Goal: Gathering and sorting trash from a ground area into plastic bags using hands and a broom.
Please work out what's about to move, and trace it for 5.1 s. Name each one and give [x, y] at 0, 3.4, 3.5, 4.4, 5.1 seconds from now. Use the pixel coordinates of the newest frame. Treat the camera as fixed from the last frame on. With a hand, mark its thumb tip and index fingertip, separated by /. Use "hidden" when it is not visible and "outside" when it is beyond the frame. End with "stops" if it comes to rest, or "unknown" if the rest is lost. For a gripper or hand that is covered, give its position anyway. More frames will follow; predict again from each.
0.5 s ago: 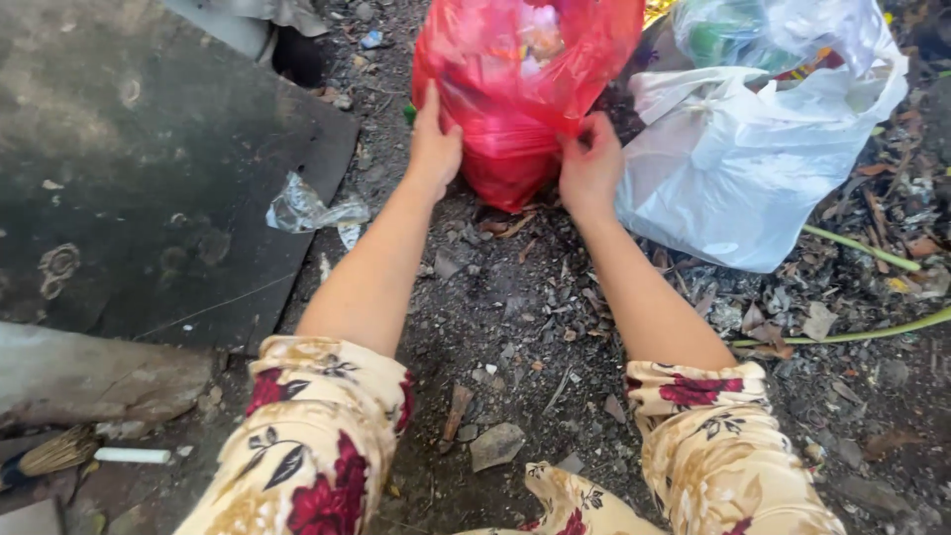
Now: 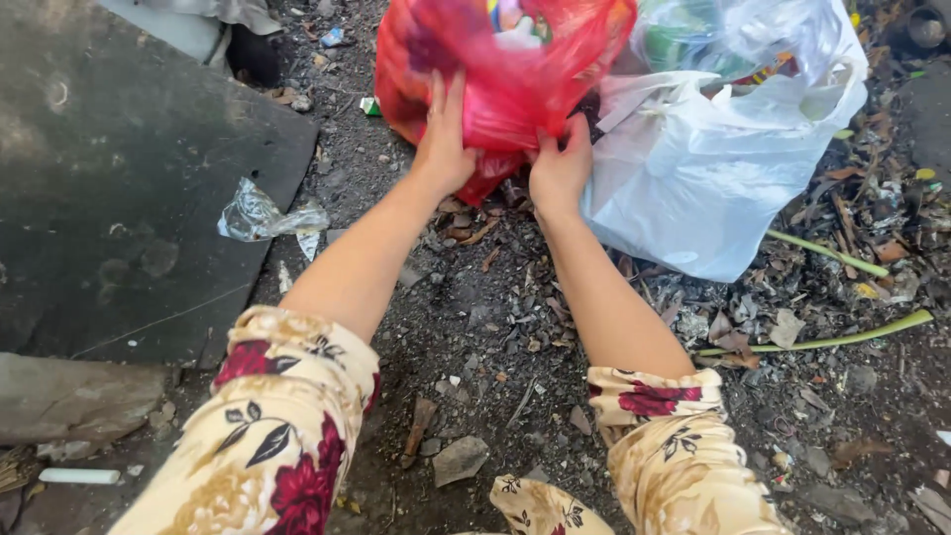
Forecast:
red plastic bag of trash: [502, 82] hidden [455, 4] stops
right hand: [536, 125]/[541, 125] [451, 388]/[429, 378] [443, 396]/[425, 380] [351, 323]/[338, 310] [622, 378]/[621, 367]

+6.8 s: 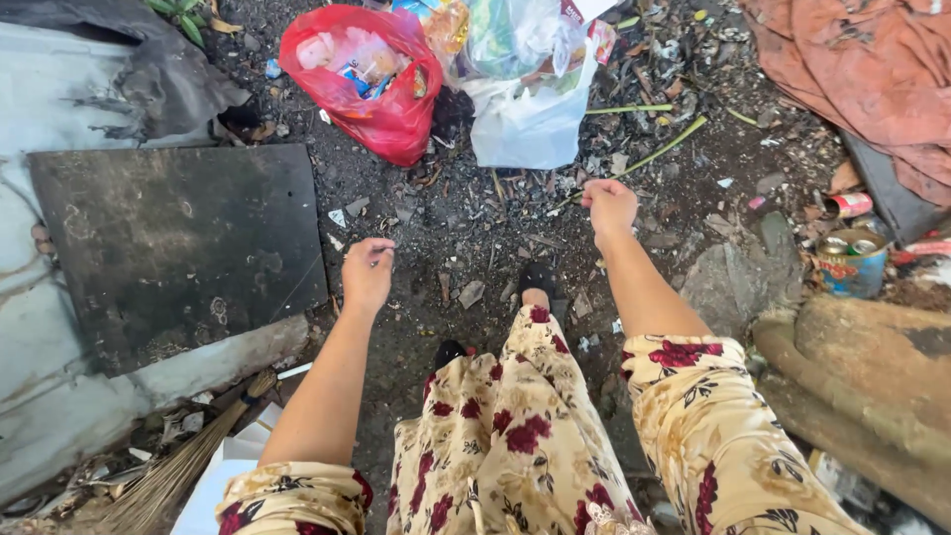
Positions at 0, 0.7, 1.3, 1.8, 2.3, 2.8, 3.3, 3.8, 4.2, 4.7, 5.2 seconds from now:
left hand: [388, 251]/[389, 244] [447, 148]/[449, 143] [370, 139]/[372, 133] [317, 129]/[318, 121] [344, 73]/[345, 64] [318, 53]/[297, 36] [347, 39]/[318, 5] [365, 19]/outside outside outside [355, 9]/[348, 4]
right hand: [590, 187]/[588, 186] [532, 46]/[550, 28] [487, 8]/outside unknown

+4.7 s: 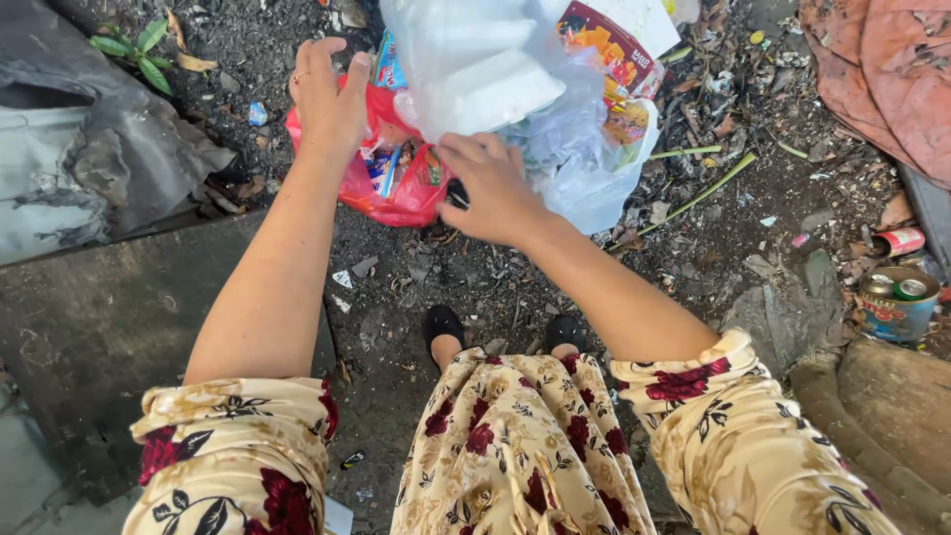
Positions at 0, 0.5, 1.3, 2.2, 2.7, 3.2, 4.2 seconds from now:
clear plastic bag: [473, 56] [464, 69] [473, 60] [497, 43] [314, 94] [304, 147] [233, 191]
white foam food container: hidden hidden hidden hidden hidden [377, 165] [367, 129]
left hand: [361, 63]/[343, 45] [403, 128]/[389, 111] [421, 137]/[399, 101] outside [306, 103]/[317, 62] [235, 166]/[228, 127] [163, 199]/[147, 163]
right hand: [443, 212]/[444, 150] [468, 256]/[461, 201] [552, 268]/[552, 242] [536, 97]/[539, 75] [403, 108]/[373, 80] [438, 197]/[452, 160] [372, 193]/[359, 179]

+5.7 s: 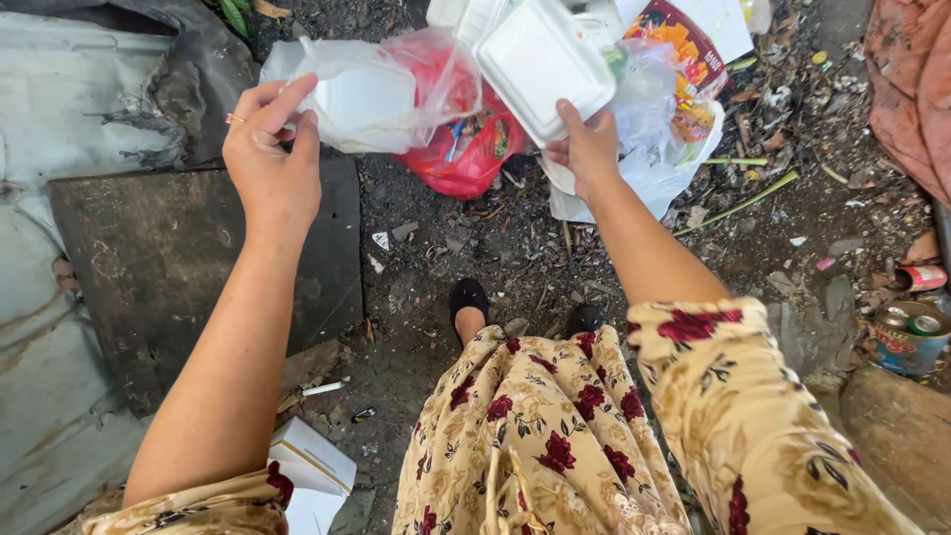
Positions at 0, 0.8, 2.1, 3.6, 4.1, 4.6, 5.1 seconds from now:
clear plastic bag: [374, 92] [365, 93] [385, 145] [581, 48] [647, 117] [659, 118] [683, 122]
white foam food container: [364, 101] [370, 149] [434, 164] hidden [446, 139] stops
left hand: [309, 118]/[313, 80] [329, 146]/[344, 109] [326, 169]/[341, 123] [710, 150]/[792, 82] [657, 245]/[672, 225] [620, 260]/[632, 228] [558, 208]/[572, 183]
right hand: [561, 102]/[579, 106] [359, 123]/[349, 110] [460, 207]/[481, 157] [656, 190]/[679, 172] [716, 145]/[781, 109] [661, 197]/[644, 148] [663, 192]/[659, 144]

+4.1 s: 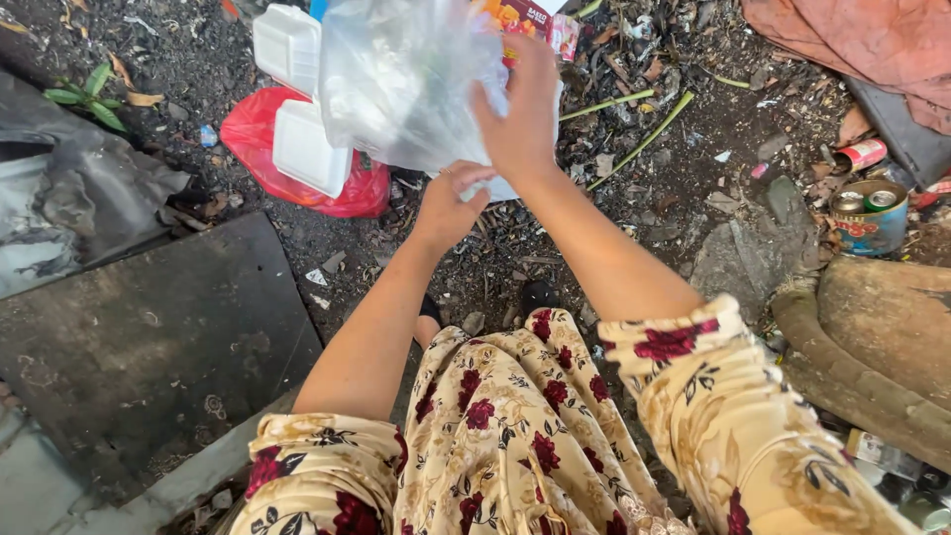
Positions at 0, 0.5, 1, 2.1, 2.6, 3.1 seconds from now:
clear plastic bag: [413, 82] [482, 87] [495, 84] [466, 152] stops
left hand: [485, 194]/[495, 173] [471, 218]/[473, 187] [394, 183]/[395, 158] [234, 498]/[227, 482] outside outside
right hand: [474, 89]/[502, 44] [501, 155]/[474, 115] [493, 148]/[473, 107] [308, 423]/[284, 420] unknown

